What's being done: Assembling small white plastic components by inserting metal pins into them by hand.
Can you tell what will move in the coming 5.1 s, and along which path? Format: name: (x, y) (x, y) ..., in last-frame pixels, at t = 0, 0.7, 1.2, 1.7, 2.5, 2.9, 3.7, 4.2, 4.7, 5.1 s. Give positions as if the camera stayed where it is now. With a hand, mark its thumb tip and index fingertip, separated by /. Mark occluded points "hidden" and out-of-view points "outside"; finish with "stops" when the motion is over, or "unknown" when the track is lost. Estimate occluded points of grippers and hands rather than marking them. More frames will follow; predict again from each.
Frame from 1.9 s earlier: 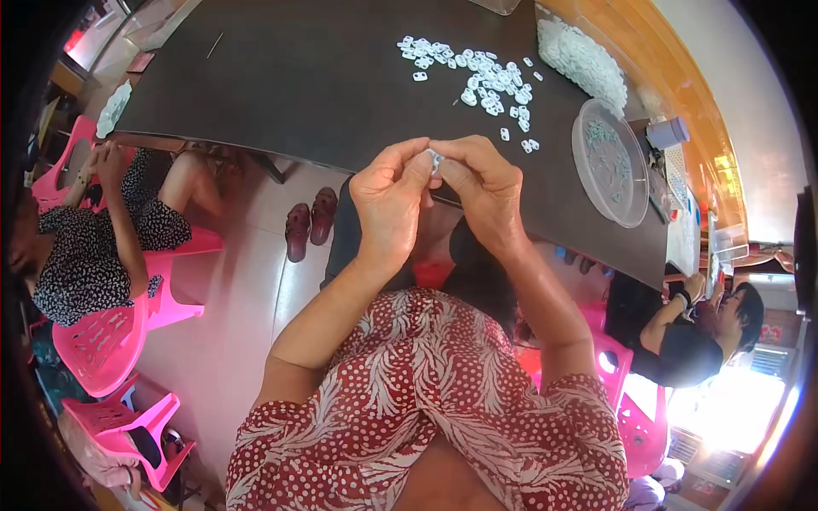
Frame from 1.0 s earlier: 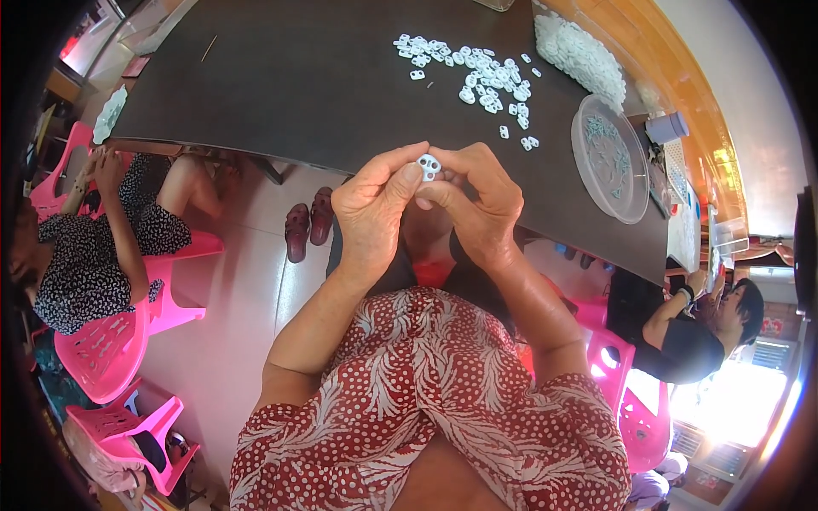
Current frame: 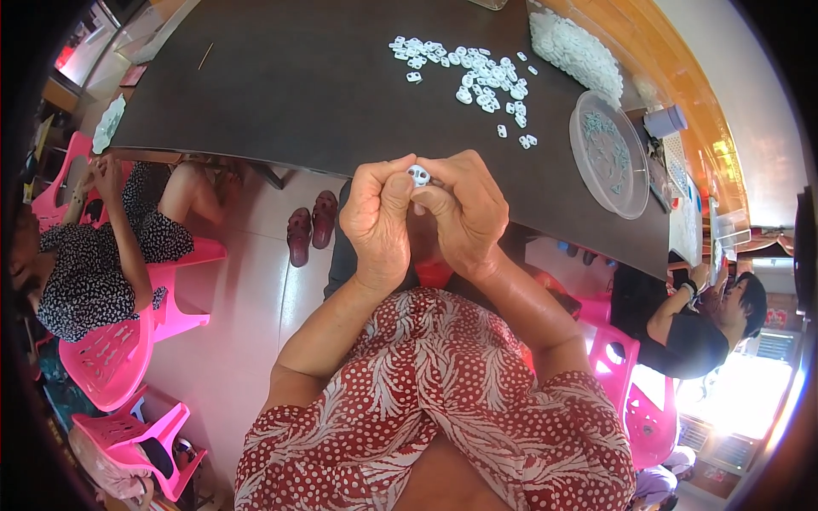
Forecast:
white plastic two-hole assembly: (418, 175) (416, 173) (423, 180) (456, 155) (590, 66) hidden hidden hidden hidden hidden
small white plastic insert: hidden hidden hidden hidden hidden (463, 110) (437, 140) (412, 130) (400, 125) (422, 145)
white oval plastic shell: hidden hidden hidden hidden (458, 117) (450, 137) stops
left hand: (407, 178)/(412, 164) (407, 184)/(410, 160) (412, 185)/(416, 171) (441, 165)/(454, 139) (451, 103)/(452, 98) (449, 106)/(453, 103) (439, 147)/(432, 142) (414, 133)/(409, 133) (404, 127)/(405, 117) (423, 148)/(424, 134)
right hand: (418, 186)/(427, 163) (414, 186)/(425, 165) (415, 185)/(430, 169) (458, 167)/(458, 153) (589, 70)/(589, 58) (486, 120)/(481, 108) (450, 135)/(449, 134) (421, 80)/(432, 81) (434, 85)/(440, 86) (449, 142)/(447, 131)

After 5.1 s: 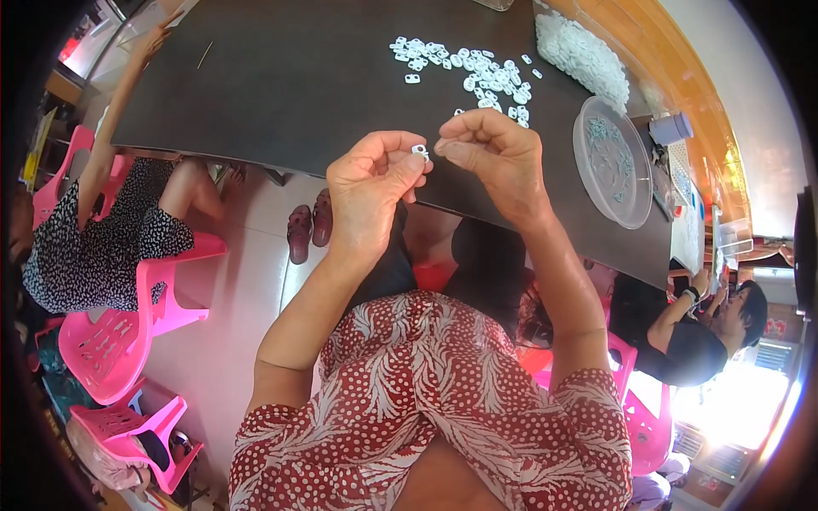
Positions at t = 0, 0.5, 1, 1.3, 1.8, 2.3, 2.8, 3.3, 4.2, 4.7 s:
small white plastic insert: (419, 152) (423, 162) (420, 164) (415, 166) (418, 172) (422, 172) (403, 169) (407, 168) (415, 166) (413, 172)
white oval plastic shell: (449, 144) (449, 144) (449, 144) (449, 144) (449, 144) (449, 144) (450, 143) (444, 140) (445, 149) (428, 161)
small metal pin: (435, 144) (432, 164) (429, 162) (428, 166) (425, 173) (429, 172) (413, 168) (418, 166) (426, 161) (421, 169)
left hand: (420, 155)/(422, 141) (427, 169)/(423, 154) (420, 174)/(420, 160) (415, 174)/(415, 161) (416, 177)/(414, 162) (417, 174)/(420, 166) (401, 167)/(403, 160) unknown
right hand: (447, 149)/(445, 137) (444, 161)/(443, 147) (435, 167)/(433, 155) (439, 168)/(434, 155) (434, 174)/(432, 169) (447, 170)/(447, 167) (461, 146)/(456, 133) (466, 145)/(456, 138) (455, 157)/(447, 140) (438, 167)/(431, 150)

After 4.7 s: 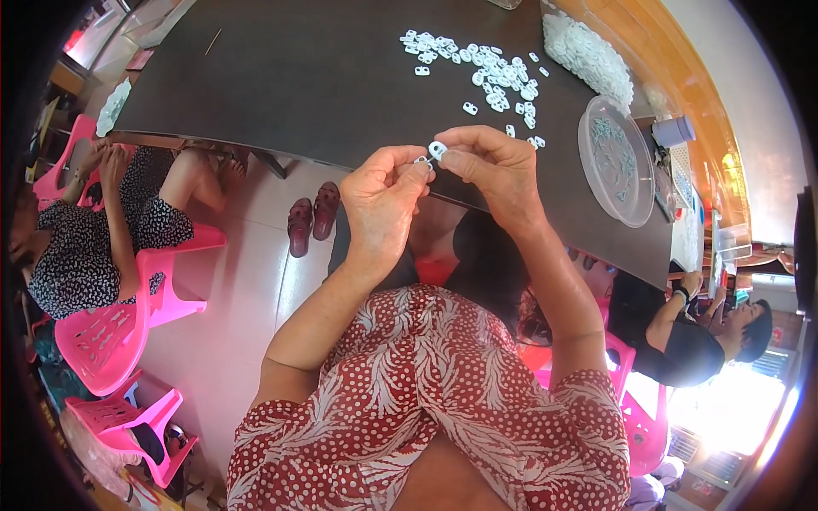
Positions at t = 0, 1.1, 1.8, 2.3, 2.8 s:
small white plastic insert: (422, 161) (428, 169) (433, 173) (423, 177) (420, 179)
white oval plastic shell: (437, 149) (430, 157) (435, 163) (423, 168) (420, 173)
left hand: (424, 166)/(428, 152) (421, 162)/(424, 147) (425, 171)/(431, 147) (411, 173)/(418, 154) (405, 177)/(412, 163)
right hand: (447, 156)/(440, 139) (436, 182)/(440, 154) (437, 184)/(443, 156) (426, 185)/(437, 159) (422, 185)/(431, 165)

